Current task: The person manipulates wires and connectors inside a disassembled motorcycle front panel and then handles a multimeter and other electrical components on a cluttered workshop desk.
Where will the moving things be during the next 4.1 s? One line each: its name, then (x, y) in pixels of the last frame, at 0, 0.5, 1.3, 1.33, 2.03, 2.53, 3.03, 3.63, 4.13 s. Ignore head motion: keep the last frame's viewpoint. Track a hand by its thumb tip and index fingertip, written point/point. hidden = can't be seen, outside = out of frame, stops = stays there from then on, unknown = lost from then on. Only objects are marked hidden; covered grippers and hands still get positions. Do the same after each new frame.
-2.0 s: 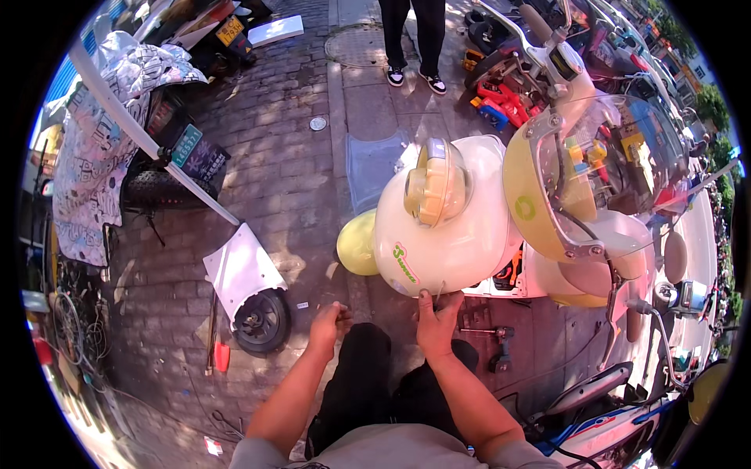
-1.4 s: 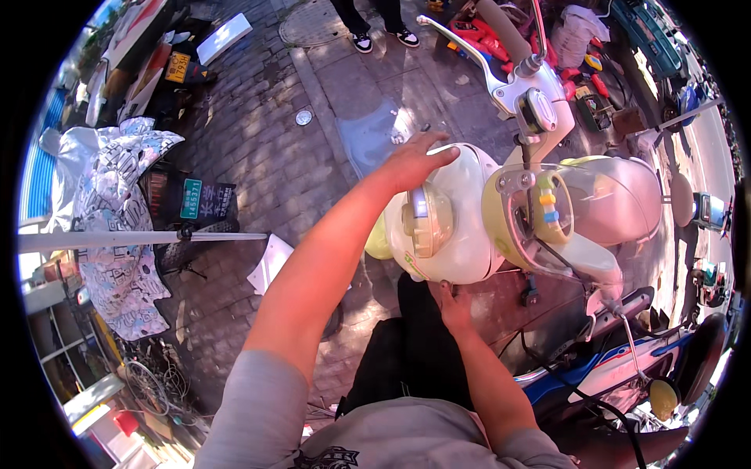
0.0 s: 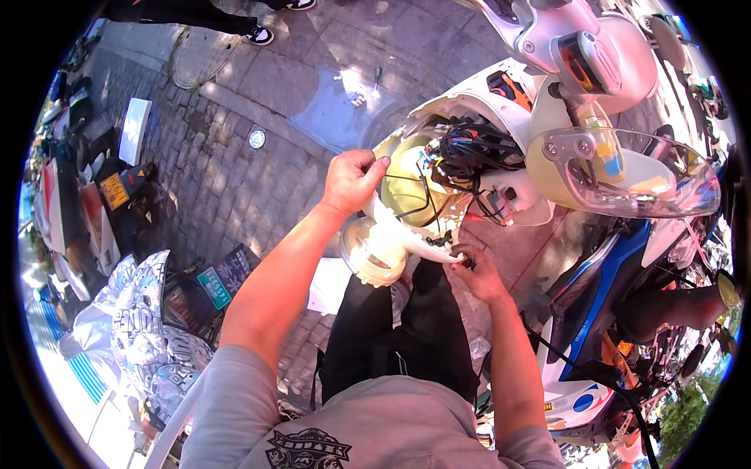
cream scooter front panel with round headlight: (393, 229) (390, 230) (386, 220) (384, 220) stops
small yellow-handled screwdriver: hidden (451, 278) hidden hidden hidden (395, 339) (385, 331) (281, 316) (269, 271)
left hand: (388, 163)/(370, 176) (366, 158)/(355, 162) (354, 175)/(345, 175) (352, 175)/(346, 176) (329, 185)/(334, 192) (290, 288)/(274, 283) (275, 312)/(263, 314) (189, 244)/(184, 245) (188, 195)/(184, 196)
right hand: (451, 269)/(455, 254) (433, 264)/(439, 252) (430, 262)/(445, 245) (431, 262)/(447, 245) (430, 270)/(460, 255) (385, 342)/(403, 342) (378, 337)/(393, 332) (270, 319)/(283, 316) (259, 279)/(274, 272)

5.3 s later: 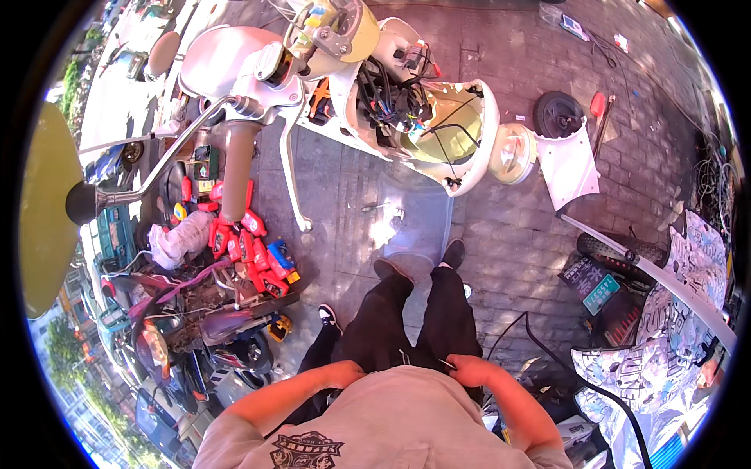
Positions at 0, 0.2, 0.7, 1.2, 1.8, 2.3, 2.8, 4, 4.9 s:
black wiring harness with connectors: (393, 100) (393, 100) (393, 100) (389, 99) (393, 96) (400, 93) (396, 89) (390, 80) (385, 79)
small yellow-handled screwdriver: (448, 365) (452, 297) (464, 232) (461, 228) (461, 195) hidden hidden hidden hidden
scooter handlebar with display and windscreen: (272, 68) (272, 68) (272, 68) (272, 68) (272, 68) (272, 68) (272, 68) (272, 68) (257, 91)
left hand: (369, 377)/(363, 384) (378, 380)/(365, 389) (372, 144)/(381, 146) (371, 111)/(377, 116) (387, 113)/(384, 116) (392, 107)/(396, 104) (383, 101)/(388, 104) (390, 129)/(400, 120) (255, 71)/(250, 66)
right hand: (445, 373)/(448, 368) (450, 310)/(450, 301) (464, 243)/(468, 236) (466, 236)/(467, 231) (457, 207)/(459, 201) (410, 132)/(409, 126) (404, 117)/(406, 112) (399, 87)/(406, 84) (383, 99)/(393, 98)

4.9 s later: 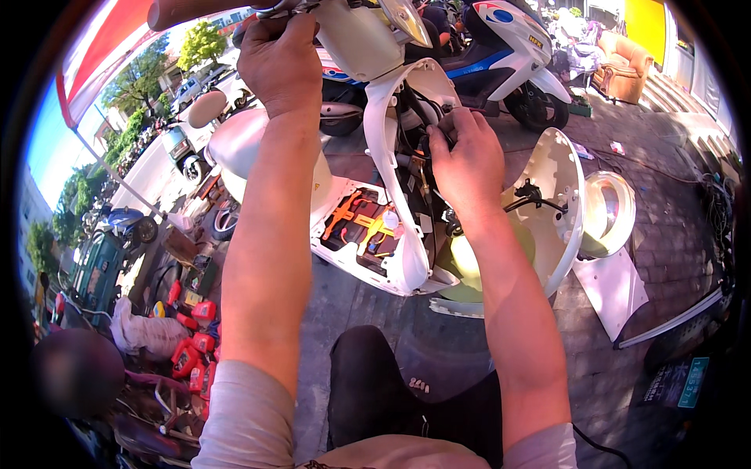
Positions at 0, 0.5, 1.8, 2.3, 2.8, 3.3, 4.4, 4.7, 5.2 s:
black wiring harness with connectors: (432, 131) (430, 145) (450, 158) (444, 151) (451, 148) (449, 152) (447, 143) stops
scooter handlebar with display and windscreen: (293, 12) (288, 18) outside stops
left hand: (299, 14)/(295, 14) (297, 15)/(294, 19) (449, 144)/(454, 131) (429, 146)/(435, 135) (442, 139)/(447, 131) (442, 142)/(444, 131) (440, 135)/(442, 132) (446, 131)/(446, 127) (446, 129)/(446, 125)
right hand: (435, 132)/(449, 131) (438, 153)/(446, 150) (443, 169)/(451, 152) (450, 160)/(452, 148) (460, 157)/(464, 155) (449, 155)/(460, 150) (451, 148)/(457, 149) stops

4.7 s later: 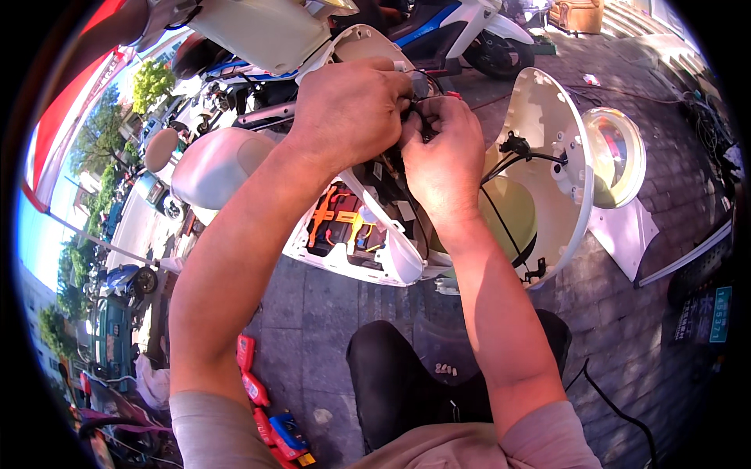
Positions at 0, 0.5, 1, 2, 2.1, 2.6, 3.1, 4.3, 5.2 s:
black wiring harness with connectors: (411, 111) (411, 111) (412, 106) (400, 105) (399, 106) (407, 111) (409, 120) (411, 126) (401, 135)
left hand: (401, 101)/(400, 96) (399, 98)/(399, 94) (400, 102)/(408, 92) (397, 85)/(394, 76) (396, 87)/(394, 77) (395, 97)/(393, 84) (393, 109)/(396, 98) (396, 119)/(396, 109) (393, 123)/(397, 112)
right hand: (413, 117)/(423, 112) (414, 120)/(424, 115) (413, 121)/(424, 112) (406, 107)/(412, 107) (404, 108)/(410, 107) (414, 107)/(416, 107) (416, 120)/(421, 113) (421, 125)/(424, 123) (405, 135)/(416, 123)

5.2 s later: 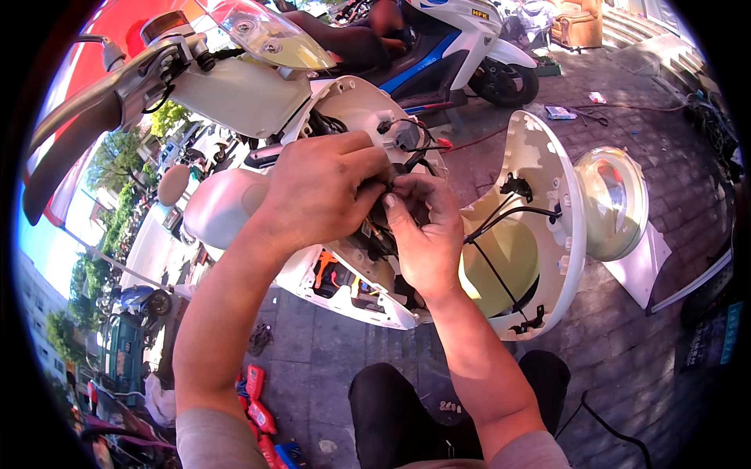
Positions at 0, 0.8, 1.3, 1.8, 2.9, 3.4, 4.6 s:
black wiring harness with connectors: (381, 199) (383, 188) hidden hidden (407, 209) (398, 195) (397, 190)
small yellow-handled screwdriver: hidden hidden (582, 374) hidden (406, 189) hidden (498, 210)
left hand: (372, 188)/(375, 177) (357, 182)/(364, 170) unknown
right hand: (386, 198)/(397, 184) (379, 210)/(389, 193) (522, 386)/(525, 375) (537, 400)/(538, 395) (429, 234)/(431, 212) (428, 213)/(421, 203) (426, 208)/(413, 198)

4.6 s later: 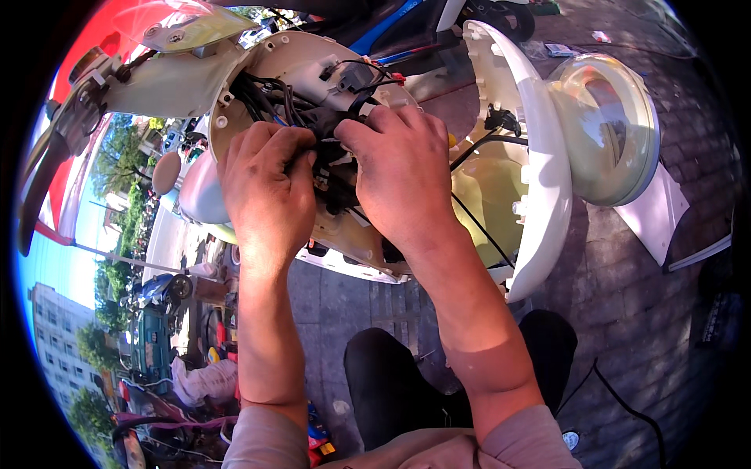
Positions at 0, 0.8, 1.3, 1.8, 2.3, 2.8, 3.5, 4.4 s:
black wiring harness with connectors: (329, 135) (327, 134) (326, 132) (324, 134) (323, 132) (319, 135) (317, 141) (310, 145)
left hand: (303, 156)/(306, 142) (304, 156)/(307, 141) (304, 159)/(307, 144) (301, 159)/(306, 144) (303, 158)/(305, 142) (306, 162)/(301, 148) (307, 173)/(298, 170) (309, 178)/(303, 169)
right hand: (367, 149)/(350, 141) (358, 160)/(340, 152) (365, 157)/(349, 149) (362, 161)/(344, 153) (337, 179)/(337, 168) (332, 175)/(338, 172) (333, 175)/(338, 173) (330, 162)/(331, 159)

